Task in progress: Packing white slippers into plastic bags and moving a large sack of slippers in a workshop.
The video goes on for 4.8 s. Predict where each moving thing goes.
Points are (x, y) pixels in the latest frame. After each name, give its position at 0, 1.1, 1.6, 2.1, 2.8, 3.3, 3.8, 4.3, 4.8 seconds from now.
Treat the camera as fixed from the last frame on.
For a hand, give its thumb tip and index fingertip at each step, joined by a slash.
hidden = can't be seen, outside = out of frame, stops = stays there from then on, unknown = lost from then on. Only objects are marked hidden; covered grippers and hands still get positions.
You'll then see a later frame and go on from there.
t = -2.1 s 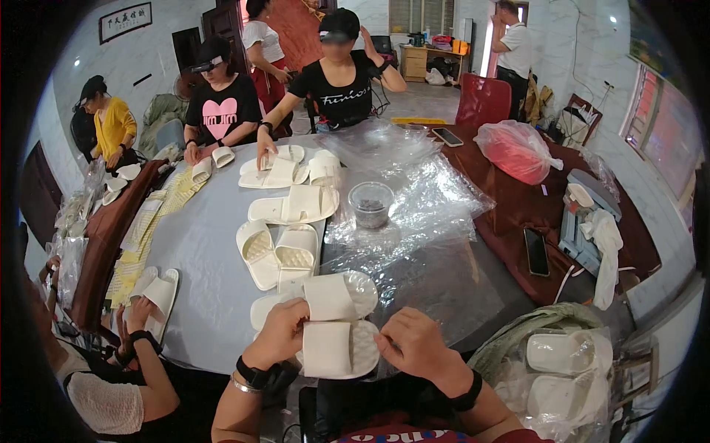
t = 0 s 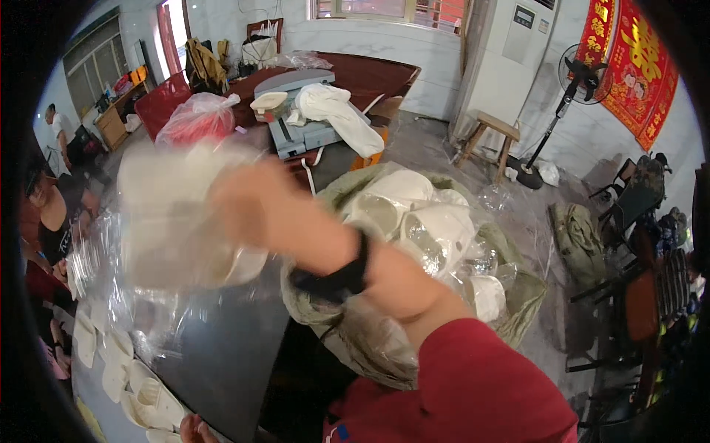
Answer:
pair of white slippers: (189, 219) (390, 315) (321, 371) hidden hidden hidden hidden hidden hidden
clear plastic bag: (194, 221) (377, 322) (317, 373) hidden hidden hidden hidden hidden hidden
round clear plastic tub: (134, 314) (134, 314) (134, 314) (134, 314) (129, 320) (145, 228) (160, 229) stops
clear plastic bag: hidden hidden hidden hidden hidden hidden (147, 304) (141, 300) (97, 291)
left hand: (202, 428)/(192, 419) (326, 393)/(335, 389) (311, 393)/(309, 383) (248, 390)/(241, 383) (188, 376)/(190, 371) (190, 374)/(193, 371) stops
right hand: (228, 212)/(230, 209) (420, 334)/(410, 323) (301, 327)/(292, 298) (161, 297)/(162, 292) (139, 333)/(123, 308) (154, 242)/(144, 219) (156, 298)/(141, 274) (137, 278)/(142, 275) (96, 240)/(101, 242)

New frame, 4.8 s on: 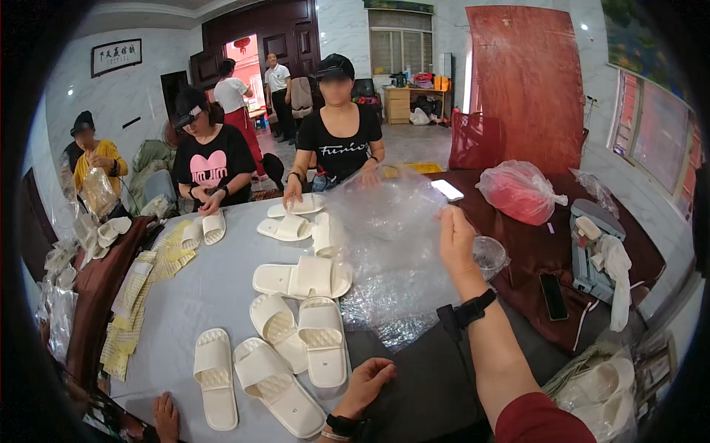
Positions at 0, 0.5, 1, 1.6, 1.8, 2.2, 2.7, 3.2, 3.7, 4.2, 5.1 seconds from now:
clear plastic bag: (394, 238) (379, 237) (382, 315) (399, 341) (385, 345) (389, 351) (375, 375) (388, 356) (475, 388) (425, 378) (426, 358)
left hand: (391, 367)/(392, 365) (387, 364)/(391, 362) (301, 346)/(311, 331) (307, 348)/(312, 354) (303, 351)/(309, 355) (347, 386)/(343, 377) (341, 412)/(339, 383) (382, 424)/(370, 396) outside (329, 357)/(350, 356) (393, 387)/(402, 375)
right hand: (445, 213)/(442, 216) (429, 230)/(426, 224) (379, 364)/(383, 361) (381, 412)/(371, 386) (398, 401)/(388, 364) (394, 393)/(391, 359) (447, 344)/(442, 339) (473, 331)/(468, 327) (625, 327)/(637, 308) (420, 356)/(423, 334) (404, 407)/(414, 396)

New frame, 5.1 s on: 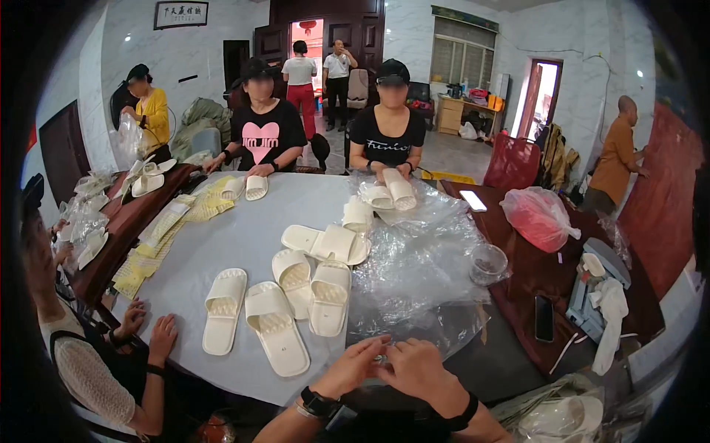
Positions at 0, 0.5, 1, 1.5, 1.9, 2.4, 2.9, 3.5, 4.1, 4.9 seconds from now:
clear plastic bag: (413, 327) (411, 328) (402, 317) (421, 322) (431, 331) (429, 317) (431, 292) (418, 297) (404, 309) (368, 352)
pair of white slippers: (251, 320) (251, 320) (248, 315) (286, 336) (332, 344) (343, 337) (357, 325) (368, 326) (380, 321) (377, 342)
left hand: (378, 344)/(388, 340) (280, 321)/(277, 313) (252, 305)/(231, 297) (274, 330)/(274, 312) (324, 343)/(331, 324) (332, 336)/(338, 326) (360, 318)/(365, 309) (355, 323)/(356, 307) (372, 324)/(367, 311) (366, 356)/(367, 334)
right hand: (382, 366)/(393, 359) (409, 343)/(416, 344) (414, 338)/(418, 338) (409, 337)/(414, 341) (392, 365)/(396, 363) (370, 362)/(374, 358) (378, 353)/(382, 350) (371, 362)/(372, 350) (361, 391)/(363, 387) (351, 400)/(352, 383)

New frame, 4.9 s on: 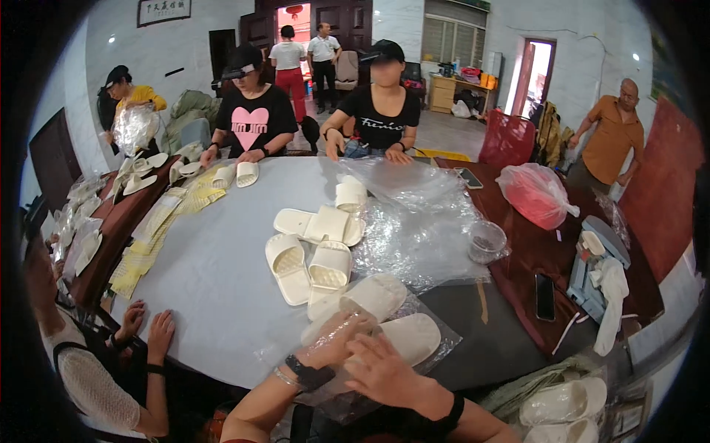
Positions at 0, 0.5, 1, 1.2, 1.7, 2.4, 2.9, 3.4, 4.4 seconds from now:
clear plastic bag: (366, 338) (360, 340) (359, 340) (360, 340) (357, 339) (411, 314) hidden outside hidden
pair of white slippers: (375, 327) (360, 331) (360, 331) (361, 330) (358, 333) (400, 308) hidden outside hidden
large green woven sack: (549, 404) (549, 404) (549, 404) (549, 404) (549, 404) (549, 404) (549, 404) outside (520, 421)
left hand: (365, 342)/(365, 319) (268, 322)/(258, 309) (336, 395)/(329, 354) (330, 410)/(319, 364) (308, 403)/(316, 378) (318, 358)/(313, 333) (462, 423)/(479, 390) (473, 396)/(477, 396) (468, 407)/(463, 405)
right hand: (352, 389)/(352, 371) (364, 363)/(360, 336) (361, 359)/(359, 328) (357, 364)/(353, 333) (348, 395)/(339, 353) (391, 297)/(396, 287) unknown

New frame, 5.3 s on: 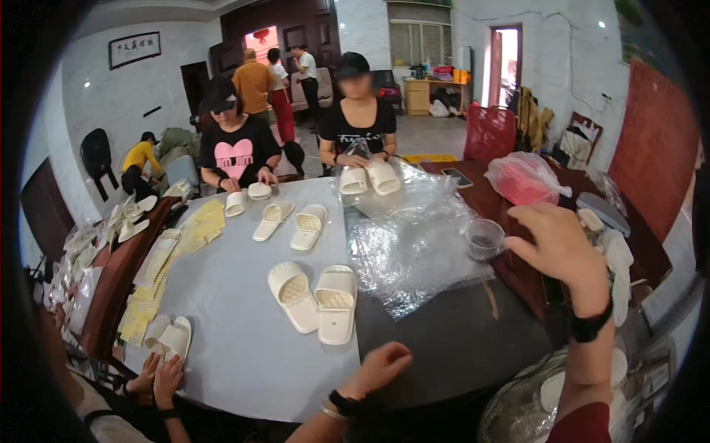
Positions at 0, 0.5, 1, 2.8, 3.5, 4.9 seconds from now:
clear plastic bag: (416, 260) (416, 260) (413, 267) (424, 301) (448, 331) (448, 317)
left hand: (408, 358)/(405, 352) (394, 288)/(386, 276) (396, 299)/(390, 300) (283, 334)/(295, 332) (324, 331)/(334, 327) (315, 305)/(309, 308)
right hand: (511, 244)/(518, 219) (462, 299)/(471, 285) (447, 318)/(449, 300) (565, 246)/(563, 232) (365, 382)/(354, 352) (455, 312)/(453, 304)

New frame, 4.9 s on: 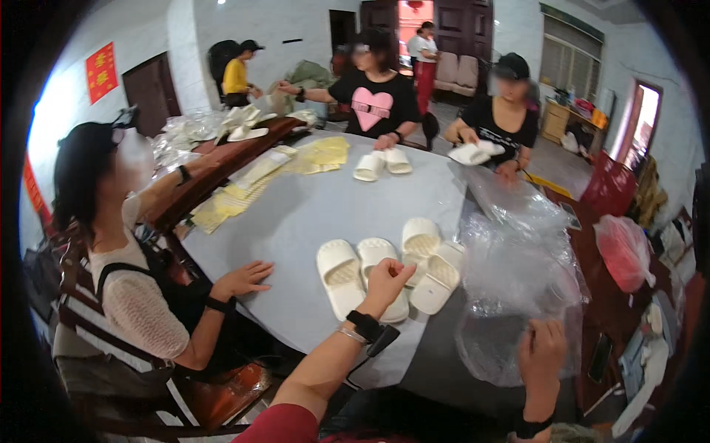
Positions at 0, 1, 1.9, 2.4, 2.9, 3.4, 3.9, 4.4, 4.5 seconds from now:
clear plastic bag: (516, 338) (516, 353) (519, 361) (528, 358) (486, 360) (493, 349) (472, 360) (443, 347) (445, 346)
pair of white slippers: (361, 279) (349, 292) (429, 319) (445, 322) (490, 347) (497, 331) (474, 344) (456, 333) (457, 335)
left hand: (413, 268)/(403, 269) (353, 290)/(342, 275) (421, 325)/(435, 305) (448, 339)/(467, 320) (487, 349)/(496, 333) (493, 330)/(494, 322) (467, 365)/(473, 356) (418, 355)/(423, 346) (424, 340)/(427, 330)
right hand: (531, 334)/(533, 326) (500, 352)/(501, 344) (487, 353)/(486, 346) (464, 370)/(466, 368) (396, 407)/(397, 399) (493, 346)/(495, 336) (570, 315)/(575, 310) unknown

